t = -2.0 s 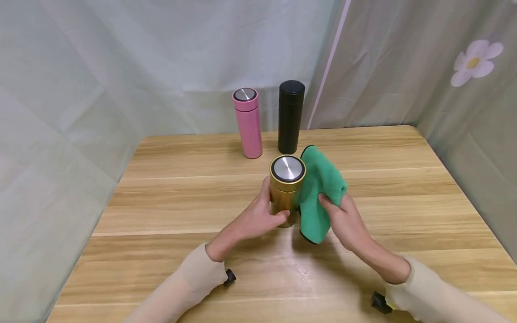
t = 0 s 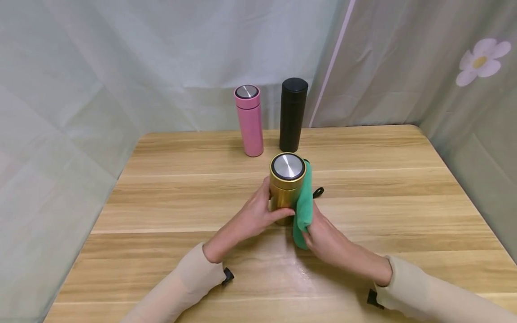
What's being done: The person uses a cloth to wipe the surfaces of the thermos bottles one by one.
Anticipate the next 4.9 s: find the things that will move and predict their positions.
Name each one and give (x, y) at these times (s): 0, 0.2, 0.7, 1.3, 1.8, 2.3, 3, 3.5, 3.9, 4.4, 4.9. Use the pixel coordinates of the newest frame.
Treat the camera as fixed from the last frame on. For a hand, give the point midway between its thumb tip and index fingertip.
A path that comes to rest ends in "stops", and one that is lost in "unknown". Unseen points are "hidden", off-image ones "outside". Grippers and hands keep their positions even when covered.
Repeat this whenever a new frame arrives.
gold thermos bottle: (286, 192) (286, 192) (284, 192) (281, 189) (281, 187) (279, 187) (281, 187) (282, 187) (282, 186) (277, 183) (268, 168)
green cloth: (305, 205) (304, 211) (306, 210) (312, 194) (312, 190) (305, 188) (300, 195) (298, 205) (299, 212) stops
left hand: (279, 193) (279, 194) (278, 193) (273, 193) (271, 189) (274, 193) (270, 194) (271, 194) (272, 193) (271, 186) (266, 174)
right hand: (290, 203) (289, 208) (297, 199) (304, 189) (305, 187) (296, 192) (291, 201) (291, 211) stops

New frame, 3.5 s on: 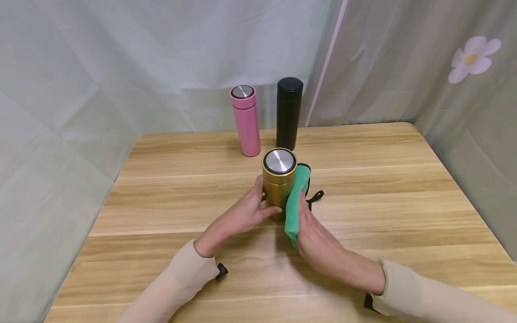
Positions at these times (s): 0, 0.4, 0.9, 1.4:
gold thermos bottle: (279, 186) (279, 185) (274, 182) (264, 167)
left hand: (268, 193) (269, 192) (268, 185) (263, 173)

